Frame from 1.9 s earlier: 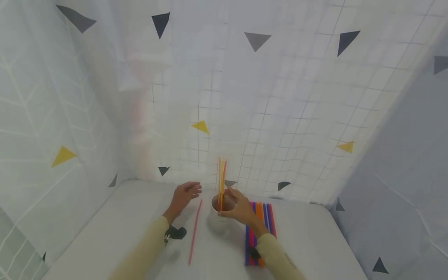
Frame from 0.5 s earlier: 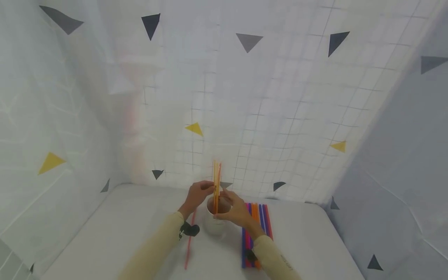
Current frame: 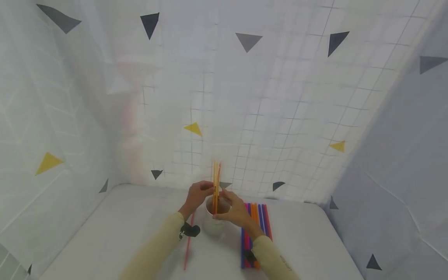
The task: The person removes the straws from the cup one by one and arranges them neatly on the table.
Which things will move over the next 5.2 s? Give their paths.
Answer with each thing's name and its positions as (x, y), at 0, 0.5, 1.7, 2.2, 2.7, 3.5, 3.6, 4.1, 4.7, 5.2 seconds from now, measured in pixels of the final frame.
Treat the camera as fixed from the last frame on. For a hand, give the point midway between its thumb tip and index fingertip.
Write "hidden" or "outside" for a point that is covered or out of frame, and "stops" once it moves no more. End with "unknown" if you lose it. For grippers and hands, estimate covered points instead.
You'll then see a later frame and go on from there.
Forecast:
yellow straw: (215, 189) (214, 189) (209, 176) (201, 171) (192, 183) (185, 208) (184, 210) (183, 220) (182, 228) (183, 229)
left hand: (220, 186) (219, 185) (215, 168) (207, 162) (198, 175) (192, 196) (191, 198) (190, 208) (190, 217) (190, 219)

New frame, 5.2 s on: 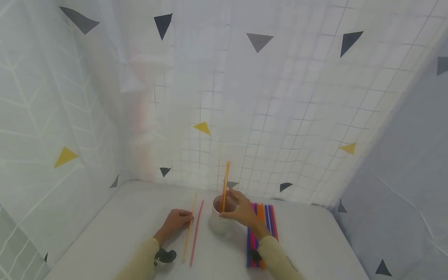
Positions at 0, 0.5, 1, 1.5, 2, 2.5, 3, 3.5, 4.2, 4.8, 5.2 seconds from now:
left hand: (197, 217) (198, 218) (197, 217) (196, 217) (197, 215) (201, 201) (212, 190) (221, 186) (229, 186) stops

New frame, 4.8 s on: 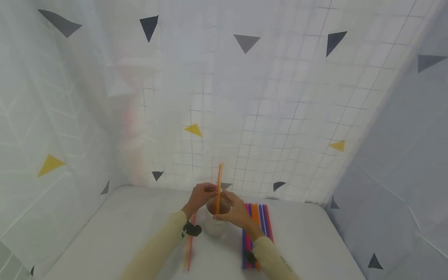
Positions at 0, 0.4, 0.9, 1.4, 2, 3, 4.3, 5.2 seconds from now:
pink straw: (218, 190) (218, 189) (216, 188) (215, 188) (212, 189) (213, 176) (189, 195) (185, 219)
left hand: (223, 190) (222, 190) (221, 187) (219, 187) (218, 187) (218, 170) (196, 184) (192, 207)

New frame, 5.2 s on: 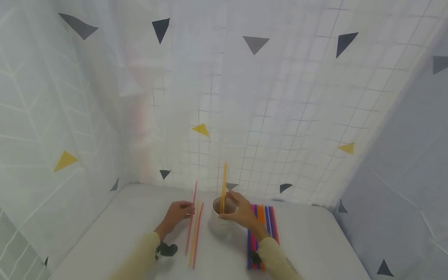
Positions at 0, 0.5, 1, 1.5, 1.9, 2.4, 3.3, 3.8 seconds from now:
pink straw: (191, 218) (189, 225) (190, 227) (190, 228) (191, 232) stops
left hand: (198, 206) (196, 213) (196, 215) (197, 216) (196, 218) (195, 218) (196, 212) (204, 198)

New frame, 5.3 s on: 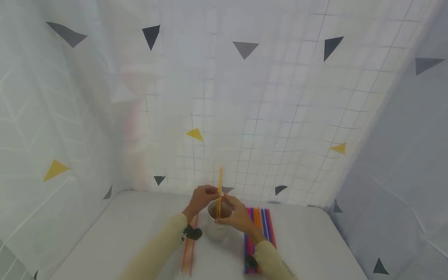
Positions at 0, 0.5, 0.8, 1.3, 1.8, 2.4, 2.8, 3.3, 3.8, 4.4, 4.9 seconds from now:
yellow straw: (219, 193) (219, 193) (219, 193) (219, 192) (218, 189) (215, 181) (206, 178) (197, 188) (188, 205) (183, 220) (181, 228)
left hand: (223, 192) (223, 193) (223, 193) (223, 192) (222, 185) (219, 174) (210, 170) (202, 180) (193, 195) (188, 208) (187, 217)

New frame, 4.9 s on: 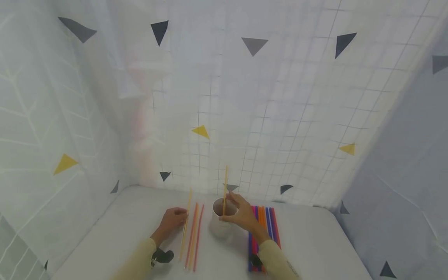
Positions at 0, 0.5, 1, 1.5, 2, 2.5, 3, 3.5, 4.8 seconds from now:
yellow straw: (186, 224) (184, 228) (185, 229) (185, 230) (185, 233) stops
left hand: (192, 214) (191, 217) (191, 218) (192, 218) (191, 219) (193, 215) (201, 199) (211, 187) (228, 185)

